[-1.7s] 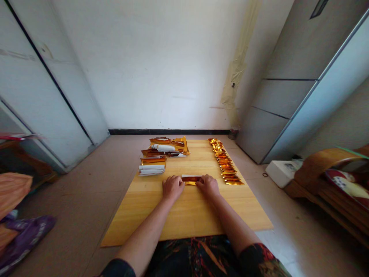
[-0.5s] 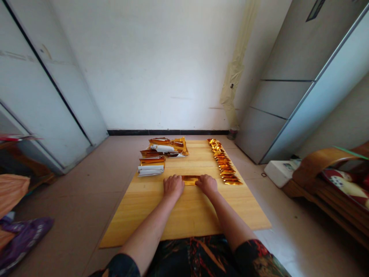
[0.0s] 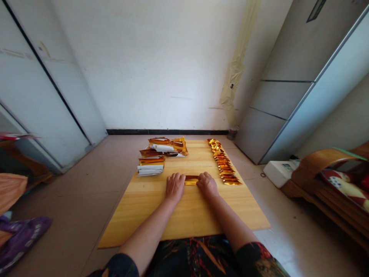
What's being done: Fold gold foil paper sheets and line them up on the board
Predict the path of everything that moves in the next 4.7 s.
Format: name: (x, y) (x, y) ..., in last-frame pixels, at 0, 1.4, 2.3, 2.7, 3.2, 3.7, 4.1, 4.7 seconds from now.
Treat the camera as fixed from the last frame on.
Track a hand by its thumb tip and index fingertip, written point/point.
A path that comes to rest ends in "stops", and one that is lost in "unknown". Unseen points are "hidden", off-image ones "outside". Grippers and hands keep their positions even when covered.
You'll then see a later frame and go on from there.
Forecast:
left hand: (183, 180)/(184, 180) (183, 188)/(188, 187) (183, 188)/(187, 187) (183, 188)/(187, 186) (187, 184)/(183, 184) (180, 185)/(181, 183) (177, 185)/(180, 184) (182, 181)/(179, 182)
right hand: (199, 181)/(199, 181) (194, 184)/(194, 182) (207, 184)/(205, 183) (193, 182)/(189, 182) (192, 181)/(190, 181) (192, 181)/(190, 181) (192, 181)/(190, 181) (187, 183)/(189, 181)

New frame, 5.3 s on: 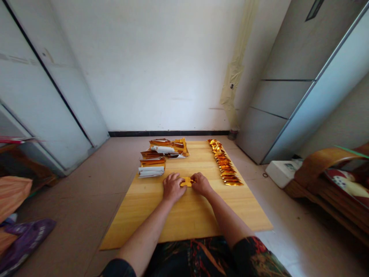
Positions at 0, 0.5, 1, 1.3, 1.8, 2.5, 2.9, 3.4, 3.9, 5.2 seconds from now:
left hand: (184, 185)/(184, 182) (181, 185)/(184, 185) (179, 185)/(184, 186) (182, 184)/(183, 186) (181, 185)/(180, 180) (178, 187)/(183, 185) (178, 189)/(184, 187) (186, 186)/(185, 187) (185, 187)/(189, 188) (184, 189)/(187, 190)
right hand: (193, 183)/(191, 180) (198, 181)/(195, 179) (198, 181)/(195, 179) (195, 184)/(195, 182) (193, 184)/(194, 183) (197, 193)/(196, 190) (196, 200)/(195, 190) (195, 190)/(195, 191) (194, 181)/(195, 172) (188, 188)/(187, 184)

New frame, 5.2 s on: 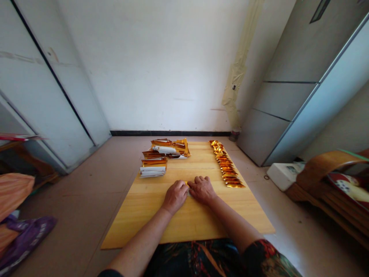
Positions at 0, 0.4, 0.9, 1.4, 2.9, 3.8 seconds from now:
left hand: (186, 190)/(188, 191) (185, 191)/(189, 186) (185, 192)/(192, 187) (188, 191)/(193, 189) (194, 195)/(195, 193) (193, 192)/(194, 194)
right hand: (190, 189)/(189, 184) (190, 190)/(190, 185) (201, 191)/(202, 189) (202, 194)/(198, 193) (199, 193)/(199, 189) (199, 189)/(199, 190)

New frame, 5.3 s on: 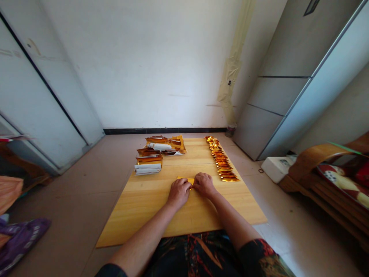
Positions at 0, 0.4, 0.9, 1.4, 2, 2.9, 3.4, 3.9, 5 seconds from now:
left hand: (188, 188)/(192, 188) (186, 189)/(192, 190) (184, 191)/(189, 194) (184, 191)/(189, 194) (188, 191)/(190, 191) (179, 188)/(185, 186) (179, 190)/(182, 189) stops
right hand: (195, 184)/(195, 185) (196, 183)/(194, 184) (197, 183)/(194, 184) (192, 188)/(194, 185) (197, 184)/(194, 185) (190, 188)/(188, 188) (186, 193)/(185, 189) (184, 190)/(184, 190) (184, 190)/(183, 188)

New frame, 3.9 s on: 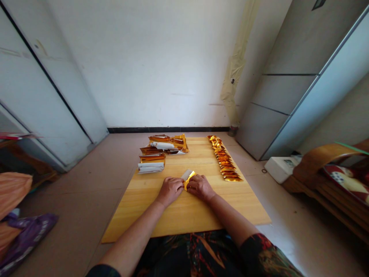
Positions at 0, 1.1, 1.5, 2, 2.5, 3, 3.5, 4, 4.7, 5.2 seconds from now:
right hand: (187, 189)/(187, 189) (186, 189)/(186, 187) (186, 184)/(187, 186) (188, 181)/(189, 185) (188, 181)/(189, 183) (189, 180)/(189, 182) (188, 180)/(188, 182) (189, 181)/(189, 182) (192, 179)/(190, 182) (193, 183)/(189, 182)

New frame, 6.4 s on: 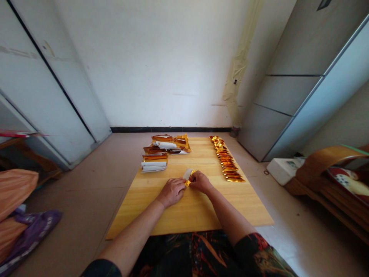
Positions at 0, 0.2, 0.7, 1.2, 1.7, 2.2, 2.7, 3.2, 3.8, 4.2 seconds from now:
left hand: (181, 189)/(186, 190) (181, 190)/(187, 190) (182, 190)/(186, 190) (185, 183)/(188, 184) (183, 183)/(185, 185) (187, 184)/(186, 184) stops

